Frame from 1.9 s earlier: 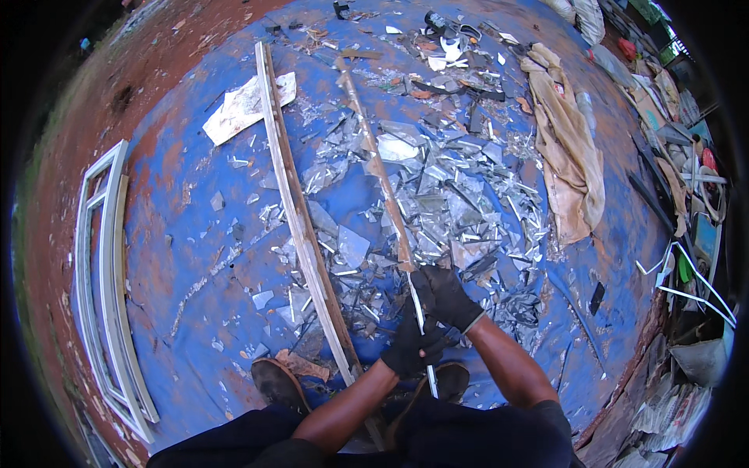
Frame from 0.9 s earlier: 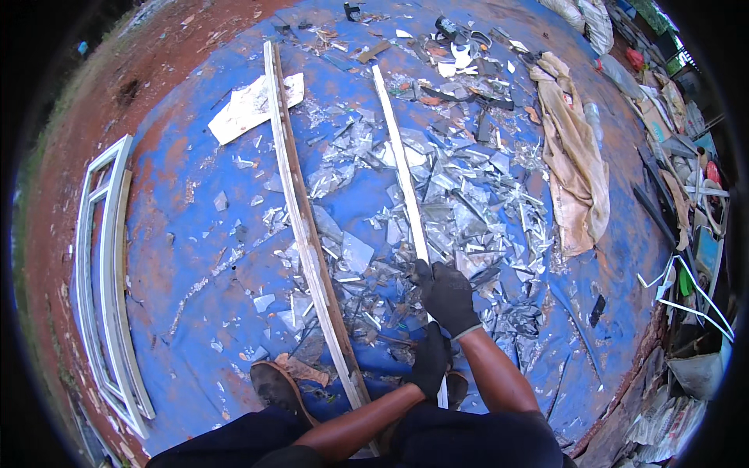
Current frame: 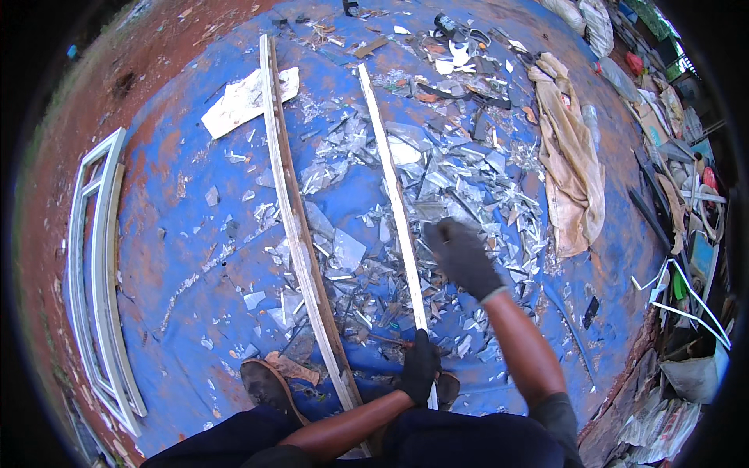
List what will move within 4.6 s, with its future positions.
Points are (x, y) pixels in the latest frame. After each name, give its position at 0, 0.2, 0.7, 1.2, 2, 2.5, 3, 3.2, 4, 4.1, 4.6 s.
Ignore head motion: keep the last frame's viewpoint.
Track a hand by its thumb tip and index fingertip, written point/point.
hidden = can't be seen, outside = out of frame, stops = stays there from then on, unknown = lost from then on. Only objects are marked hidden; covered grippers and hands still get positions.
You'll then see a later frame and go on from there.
thin white frame strip with glass remnants: (404, 234) (408, 233) (419, 235) (424, 241) (431, 252) (434, 253) (423, 253) (425, 252) (441, 217) (456, 216) (414, 236)
left hand: (427, 334)/(435, 356) (436, 346)/(434, 350) (430, 333)/(439, 365) (432, 328)/(439, 363) (442, 310)/(435, 320) (373, 276)/(380, 297) (434, 293)/(425, 299) (394, 286)/(395, 277) (452, 216)/(434, 237) (462, 215)/(444, 238) (425, 277)/(414, 289)
right hand: (434, 229)/(446, 230) (409, 229)/(416, 239) (429, 220)/(418, 234) (510, 210)/(502, 211) (448, 322)/(436, 316) (451, 326)/(432, 309) (447, 339)/(435, 330) (473, 351)/(464, 344) (455, 323)/(427, 309) (462, 326)/(428, 313) (432, 340)/(420, 330)

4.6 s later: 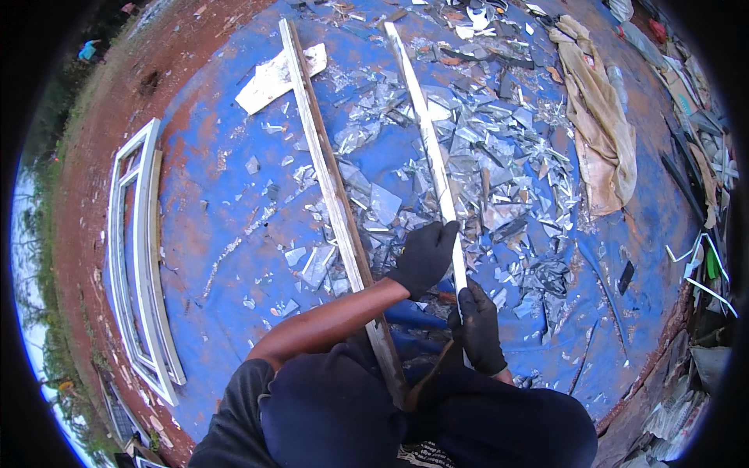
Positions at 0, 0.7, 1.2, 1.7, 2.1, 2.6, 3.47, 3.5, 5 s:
thin white frame strip with glass remnants: (442, 187) (430, 190) (425, 196) (441, 181) (422, 199) (424, 194) (439, 185) (440, 183) (431, 168)
left hand: (454, 225)/(445, 239) (402, 212)/(398, 222) (421, 224)/(428, 233) (429, 222)/(434, 209) (434, 225)/(421, 231) (427, 208)/(417, 223) (443, 216)/(440, 232) (441, 217)/(439, 232) (424, 169)/(427, 171)
right hand: (463, 290)/(453, 281) (458, 309)/(451, 301) (453, 327)/(452, 318) (468, 332)/(453, 332) (454, 342)/(454, 338) (460, 334)/(457, 326) (462, 335)/(457, 326) (462, 335)/(457, 326) (459, 327)/(454, 320)

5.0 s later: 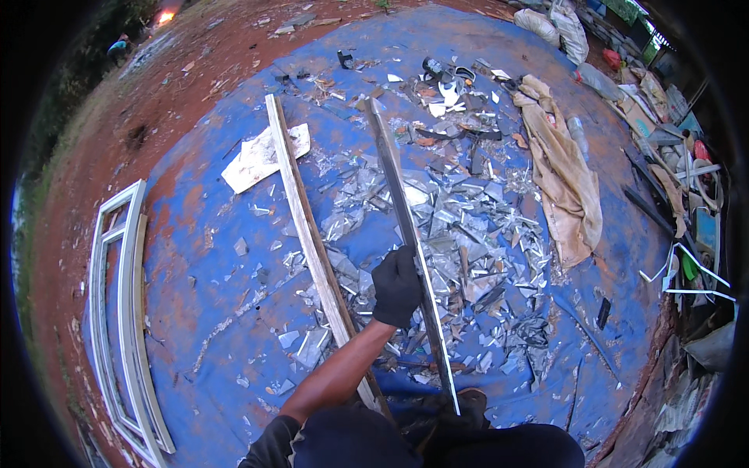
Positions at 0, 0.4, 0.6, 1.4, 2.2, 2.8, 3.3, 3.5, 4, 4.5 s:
thin white frame strip with glass remnants: (415, 252) (422, 257) (413, 260) (413, 254) (404, 256) (379, 293) (380, 297) (379, 298) (382, 301) (376, 303)
left hand: (412, 256)/(414, 257) (406, 257)/(409, 267) (392, 254)/(387, 260) (407, 249)/(388, 252) (385, 250)/(396, 254) (357, 230)/(356, 243) (350, 226)/(358, 243) (346, 225)/(355, 242) (346, 226)/(358, 241) (343, 218)/(354, 235)
right hand: (452, 391)/(446, 385) (450, 390)/(441, 387) (450, 390)/(439, 390) (459, 390)/(452, 384) (455, 395)/(449, 391) (416, 358)/(427, 333) (418, 339)/(417, 346) (417, 333)/(410, 346) (425, 331)/(418, 352) (449, 351)/(457, 334)

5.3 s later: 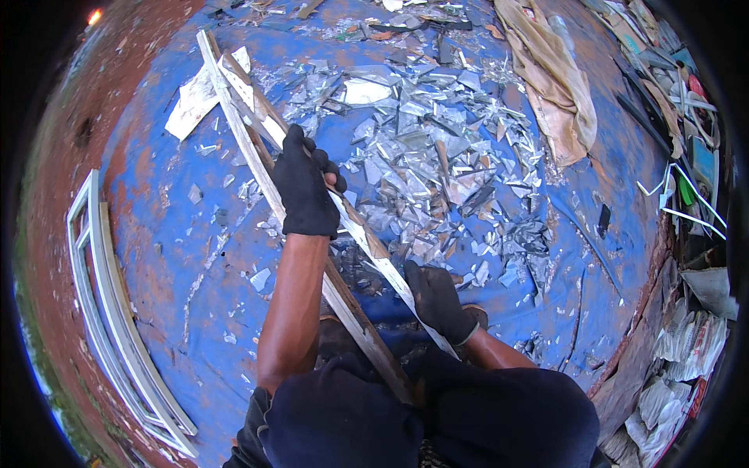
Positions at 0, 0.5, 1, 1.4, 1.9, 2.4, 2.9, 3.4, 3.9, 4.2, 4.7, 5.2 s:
thin white frame strip with glass remnants: (349, 219) (349, 218) (328, 208) (331, 213) (335, 201) (363, 159) (358, 161) (327, 198) (334, 197) (330, 199) (331, 202) (333, 189)
left hand: (296, 128)/(312, 143) (296, 125)/(312, 143) (286, 131)/(296, 148) (277, 138)/(303, 158) (300, 132)/(317, 152) (367, 148)/(311, 135) (353, 135)/(325, 128) (300, 152)/(321, 149) (302, 152)/(327, 149) (298, 157)/(324, 152) (300, 152)/(325, 154) (305, 150)/(333, 151)
right hand: (409, 271)/(411, 284) (417, 272)/(412, 299) (435, 242)/(456, 219) (369, 271)/(379, 261) (412, 227)/(409, 246) (410, 238)/(406, 250) (388, 219)/(388, 236) (403, 205)/(394, 225) (382, 245)/(386, 261) (396, 222)/(388, 242) (363, 228)/(367, 236) (363, 230)/(372, 194)

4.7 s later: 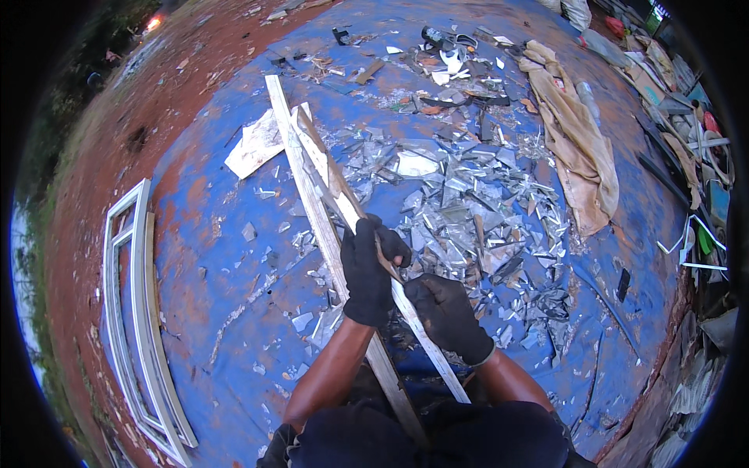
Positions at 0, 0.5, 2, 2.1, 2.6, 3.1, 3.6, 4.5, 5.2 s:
thin white frame strip with glass remnants: (384, 263) (387, 253) (386, 268) (386, 271) (391, 266) (390, 272) (400, 262) (418, 260) (426, 264)
left hand: (363, 219)/(383, 223) (367, 217)/(389, 220) (355, 216)/(370, 225) (355, 217)/(369, 228) (369, 237)/(388, 246) (356, 250)/(385, 260) (394, 263)/(402, 275) (408, 269)/(414, 269) (437, 289)/(424, 297)
right hand: (408, 289)/(409, 295) (408, 290)/(418, 260) (440, 255)/(445, 256) (415, 291)/(424, 295) (427, 301)/(419, 324) (414, 311)/(411, 305) (437, 306)/(414, 324) (441, 302)/(427, 319) (432, 308)/(433, 310)

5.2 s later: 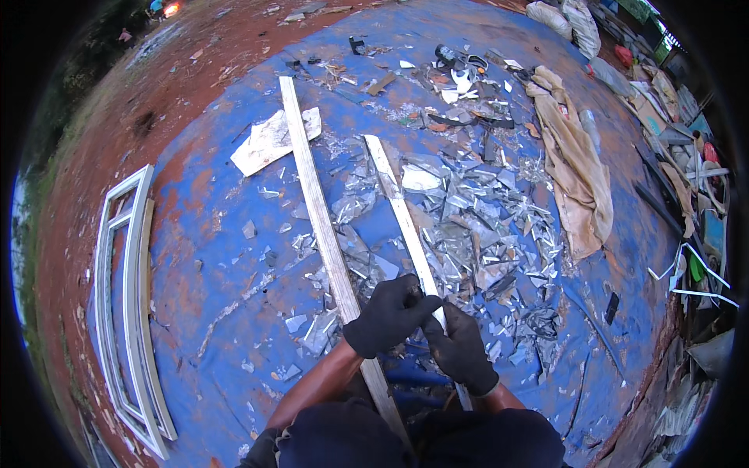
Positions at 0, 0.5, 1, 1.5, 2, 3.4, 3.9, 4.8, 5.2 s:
thin white frame strip with glass remnants: (424, 275) (428, 277) (420, 272) (452, 258) (432, 261) (419, 310) (422, 316) (424, 316) (430, 313)
left hand: (433, 300)/(420, 306) (430, 305)/(431, 309) (411, 299)/(412, 309) (437, 249)/(435, 254) (424, 252)/(422, 271) (402, 257)/(406, 250) (405, 266)/(408, 263) (415, 266)/(416, 267) (406, 258)/(411, 266)
right hand: (426, 317)/(427, 320) (438, 315)/(426, 331) (443, 277)/(426, 293) (456, 274)/(440, 282) (443, 289)/(428, 298) (431, 321)/(419, 336) (440, 323)/(428, 342) (452, 339)/(448, 346) (462, 310)/(476, 293)

